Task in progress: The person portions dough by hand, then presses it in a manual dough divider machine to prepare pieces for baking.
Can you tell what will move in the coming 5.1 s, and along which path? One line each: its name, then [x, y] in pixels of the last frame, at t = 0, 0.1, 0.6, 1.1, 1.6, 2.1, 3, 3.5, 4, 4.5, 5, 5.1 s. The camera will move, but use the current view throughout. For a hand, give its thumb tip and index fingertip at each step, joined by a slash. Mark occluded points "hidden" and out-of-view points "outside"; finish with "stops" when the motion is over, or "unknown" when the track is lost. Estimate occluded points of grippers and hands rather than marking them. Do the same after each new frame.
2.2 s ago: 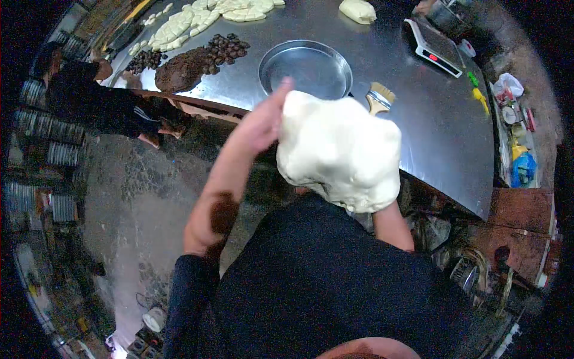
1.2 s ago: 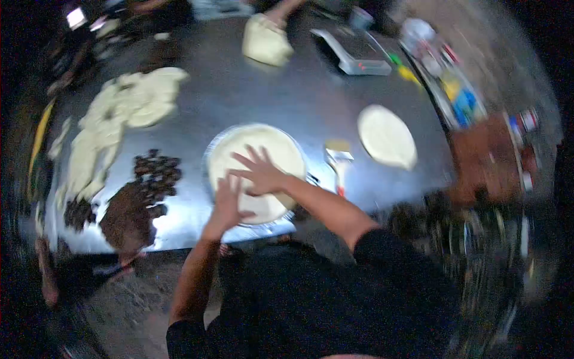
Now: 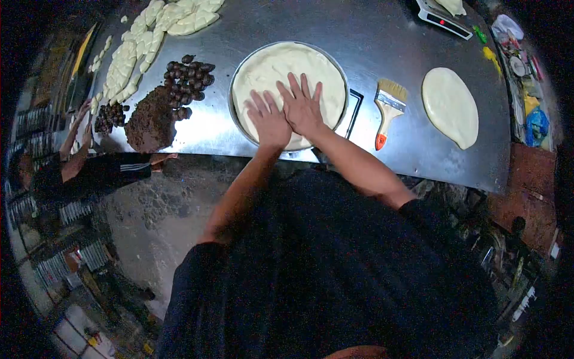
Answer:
round metal pan: [289, 97] [289, 97] [289, 97] [289, 97] [289, 106] [287, 174] [412, 266] [453, 267] [466, 252] [464, 245] stops
flat round of dough: [289, 95] [288, 95] [287, 99] [284, 98] [289, 106] [287, 174] [413, 268] [453, 267] hidden hidden hidden hidden
long metal dough divider lever: hidden hidden hidden hidden hidden hidden [544, 252] [544, 252] [544, 252] [543, 268] hidden hidden
left hand: [289, 110]/[267, 91] [285, 109]/[258, 92] [267, 130]/[256, 102] [272, 138]/[250, 97] [280, 147]/[254, 112] [232, 180]/[242, 186] [399, 241]/[397, 235] [467, 247]/[461, 244] [516, 267]/[524, 255] unknown
right hand: [283, 100]/[278, 79] [286, 99]/[285, 79] [276, 116]/[269, 94] [281, 106]/[282, 80] [341, 115]/[367, 93] [322, 202]/[343, 196] [417, 297]/[408, 293] [438, 292]/[433, 289] [450, 261]/[446, 260] unknown

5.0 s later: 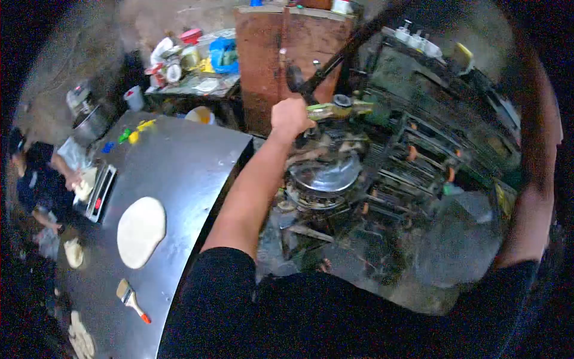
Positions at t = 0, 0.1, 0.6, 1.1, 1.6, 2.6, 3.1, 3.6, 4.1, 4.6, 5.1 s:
round metal pan: [321, 197] [321, 197] [321, 197] [321, 197] [321, 197] [321, 197] [321, 197] [321, 197] [289, 218] [296, 252] [207, 332]
flat round of dough: hidden hidden hidden hidden hidden hidden hidden hidden hidden [295, 253] [206, 335]
long metal dough divider lever: [354, 43] [409, 54] [401, 180] [369, 202] [343, 208] [319, 119] [260, 39] [248, 60] [231, 55] stops
left hand: [314, 126]/[300, 115] [315, 128]/[299, 117] [313, 101]/[291, 111] [304, 109]/[286, 117] [277, 122]/[269, 124] [410, 213]/[418, 112] outside outside [231, 142]/[234, 145] [261, 265]/[267, 275] outside/[200, 358]
right hand: outside/[474, 7] [499, 59]/[498, 51] [445, 282]/[453, 269] [391, 301]/[398, 289] [361, 299]/[369, 293] unknown

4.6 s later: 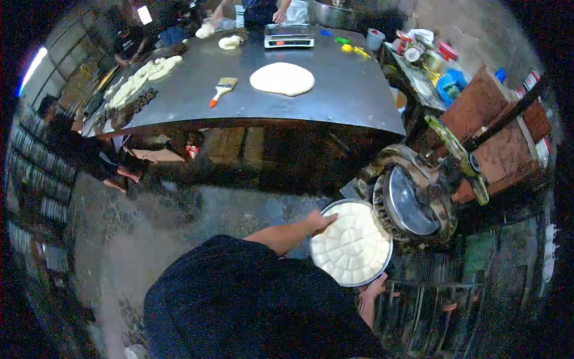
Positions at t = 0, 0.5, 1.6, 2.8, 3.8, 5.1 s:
round metal pan: [352, 243] [251, 179] [192, 124] [183, 74] [249, 135] [240, 137]
flat round of dough: [352, 243] [250, 179] [196, 134] [181, 93] [204, 92] [204, 92]
brush with red-tipped handle: [222, 90] [222, 90] [222, 90] [222, 90] [222, 90] [275, 118]
left hand: [336, 214]/[323, 223] [210, 172]/[214, 178] [180, 124]/[172, 112] [180, 95]/[186, 96] [214, 128]/[211, 123] [203, 139]/[200, 135]
right hand: [386, 271]/[376, 269] [293, 180]/[292, 184] [189, 126]/[199, 129] [164, 87]/[173, 86] [258, 170]/[265, 175] [258, 121]/[260, 120]

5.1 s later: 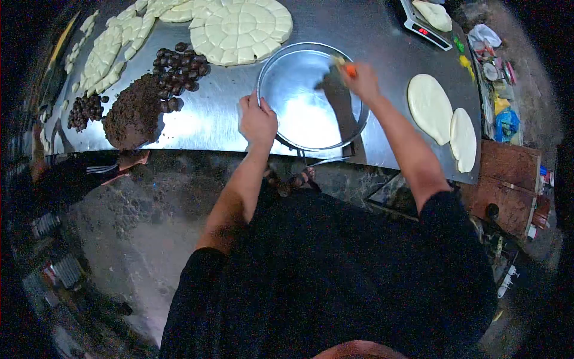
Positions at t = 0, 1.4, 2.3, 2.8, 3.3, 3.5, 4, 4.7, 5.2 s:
round metal pan: [313, 96] [301, 92] stops
flat round of dough: [430, 108] [426, 109] [451, 156] [404, 186] [430, 98] [314, 86] [300, 80] [296, 91] [294, 90]
brush with red-tipped handle: [343, 66] [371, 95] stops
left hand: [263, 100]/[256, 94] [439, 92]/[435, 78] [472, 192]/[473, 177] [407, 149]/[401, 141] [232, 152]/[241, 144] [272, 114]/[270, 110] [283, 91]/[267, 71] [282, 84]/[274, 63] [281, 86]/[266, 67]
right hand: [339, 78]/[341, 77] [463, 136]/[462, 132] [455, 163]/[451, 157] [432, 198]/[424, 177] [430, 119]/[418, 80] [308, 110]/[296, 81] [307, 77]/[313, 56] [309, 74]/[307, 52] [304, 76]/[298, 51]

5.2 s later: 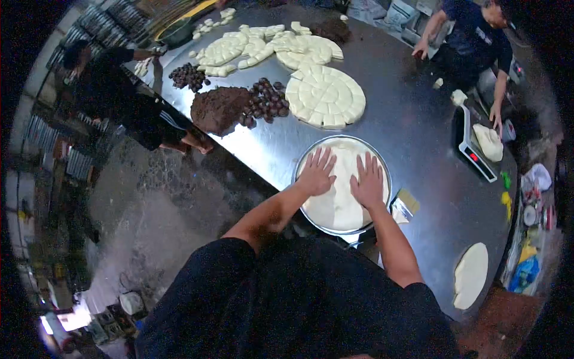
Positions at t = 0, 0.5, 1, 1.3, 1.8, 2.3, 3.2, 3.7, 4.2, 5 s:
round metal pan: [343, 185] [336, 181] [338, 179] [332, 196] [334, 263] [350, 338] outside stops
flat round of dough: [343, 184] [336, 182] [334, 181] [327, 198] [334, 274] [349, 349] hidden hidden hidden hidden
left hand: [334, 176]/[332, 156] [331, 204]/[326, 165] [322, 189]/[319, 172] [268, 173]/[270, 182] [320, 234]/[319, 234] [359, 308]/[357, 304] outside outside outside outside/[484, 358]
right hand: [354, 178]/[360, 157] [372, 183]/[379, 171] [369, 222]/[383, 226] [332, 242]/[329, 243] [330, 312]/[331, 314] outside outside unknown

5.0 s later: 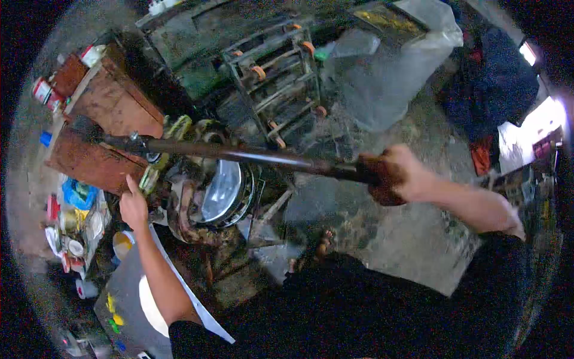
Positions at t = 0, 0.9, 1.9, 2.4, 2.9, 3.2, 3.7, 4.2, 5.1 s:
round metal pan: [238, 199] [238, 199] [238, 199] [238, 199] [238, 199] [241, 212] [260, 216] [307, 308] outside
flat round of dough: hidden hidden hidden hidden hidden hidden [263, 218] [309, 312] outside
long metal dough divider lever: [260, 158] [247, 178] [114, 173] [63, 172] [76, 172] [86, 172] [51, 155] [51, 155] hidden
left hand: [132, 175]/[132, 195] [135, 186]/[136, 202] unknown
right hand: [374, 191]/[369, 174] [344, 206]/[345, 193] unknown

